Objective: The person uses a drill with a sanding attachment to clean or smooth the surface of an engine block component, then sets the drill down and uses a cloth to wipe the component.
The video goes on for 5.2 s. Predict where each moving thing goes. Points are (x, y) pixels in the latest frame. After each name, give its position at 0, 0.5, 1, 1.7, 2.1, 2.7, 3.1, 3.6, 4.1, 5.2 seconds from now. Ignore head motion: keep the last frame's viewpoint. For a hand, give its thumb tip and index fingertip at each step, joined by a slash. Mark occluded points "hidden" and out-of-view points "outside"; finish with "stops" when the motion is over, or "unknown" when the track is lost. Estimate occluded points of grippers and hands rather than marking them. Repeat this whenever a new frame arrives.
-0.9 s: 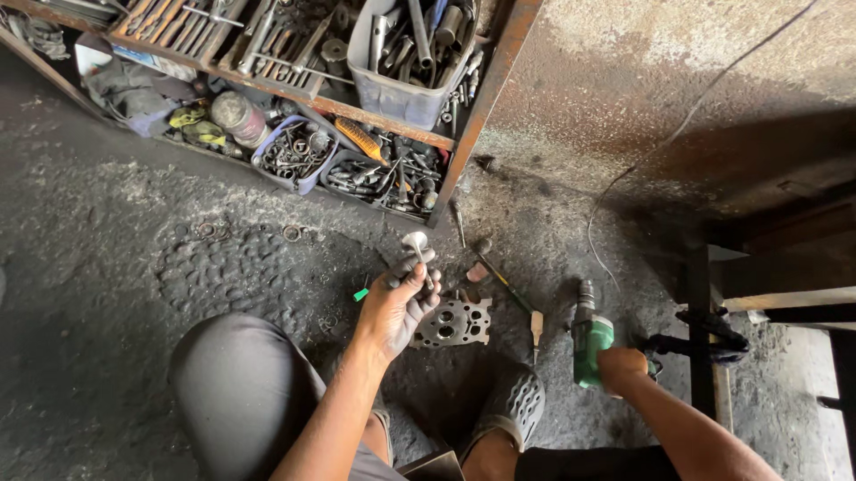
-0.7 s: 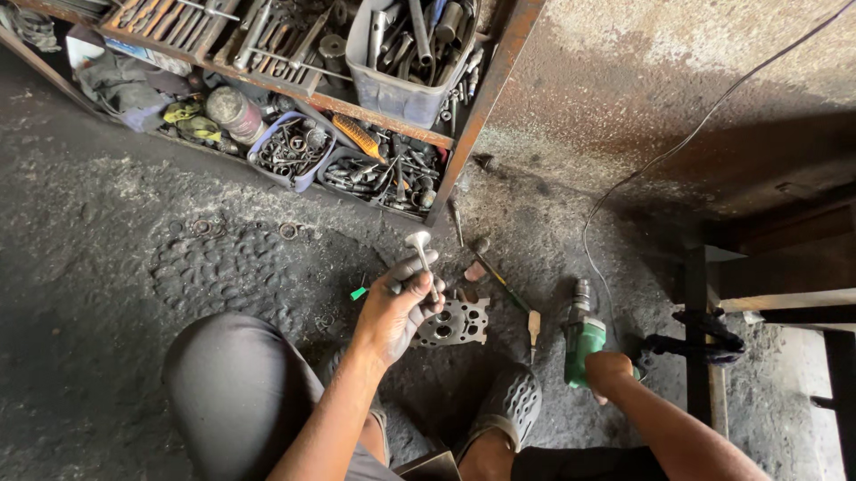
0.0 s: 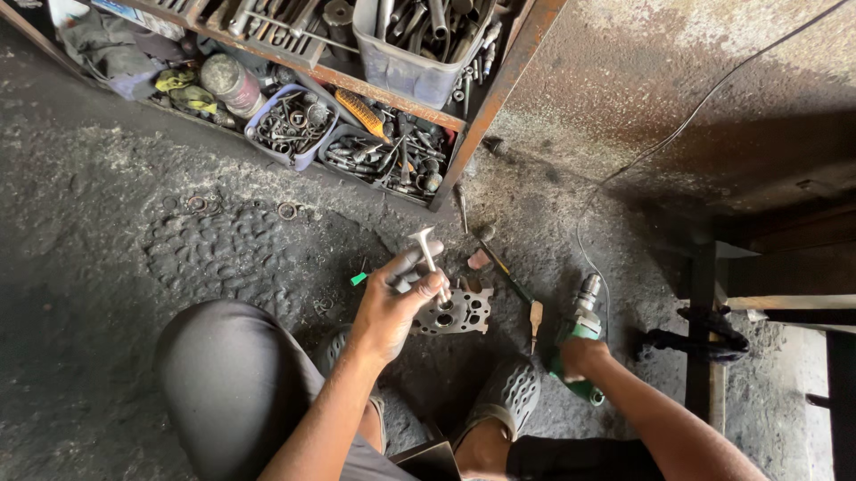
green electric drill: (582, 337) (611, 338) stops
silver engine valve: (429, 257) (456, 306) (485, 330) (478, 315) (496, 301) hidden hidden hidden hidden hidden
dark blue cloth rag: (705, 338) (705, 338) (705, 338) (705, 338) (705, 338) (705, 338) (705, 338) (705, 338) (705, 338) (466, 172)
left hand: (442, 281)/(440, 249) (435, 305)/(461, 282) (449, 320)/(484, 306) (449, 331)/(474, 315) (450, 310)/(466, 298) (435, 269)/(423, 251) (423, 265)/(410, 249) (371, 277)/(358, 260) (432, 296)/(422, 276) (390, 127)/(424, 136)
right hand: (576, 378)/(575, 365) (518, 323)/(530, 300) (503, 353)/(497, 330) (490, 347)/(495, 315) (517, 319)/(514, 300) (493, 318)/(505, 322) (465, 310)/(478, 305) (556, 273)/(564, 265) (680, 358)/(693, 344) (457, 219)/(449, 189)

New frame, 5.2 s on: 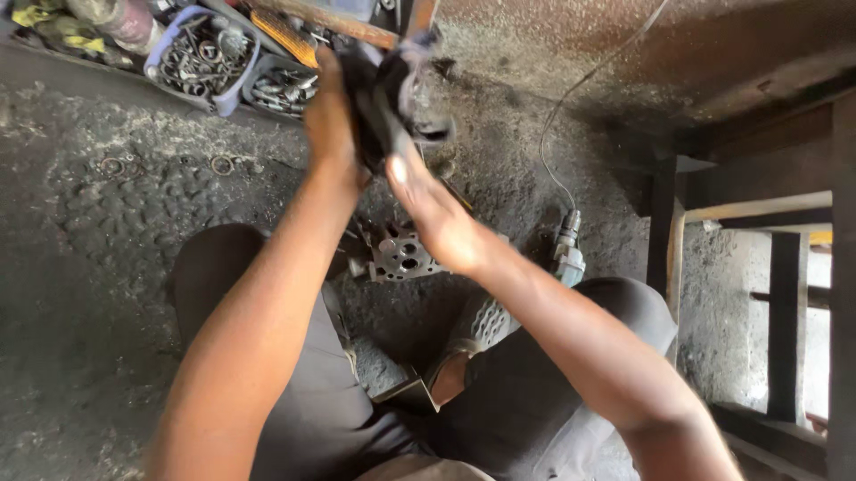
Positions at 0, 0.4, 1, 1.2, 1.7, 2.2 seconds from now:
dark blue cloth rag: (385, 96) (405, 115) (360, 122) (408, 114) (409, 154) (588, 189)
left hand: (311, 51)/(358, 60) (388, 97)/(428, 90) (328, 72)/(376, 81) (436, 120)/(447, 105) (327, 58)/(382, 33) (492, 259)/(503, 209)
right hand: (392, 158)/(387, 124) (415, 120)/(393, 71) (352, 189)/(354, 146) (425, 135)/(411, 121) (395, 207)/(379, 176) (593, 169)/(597, 163)

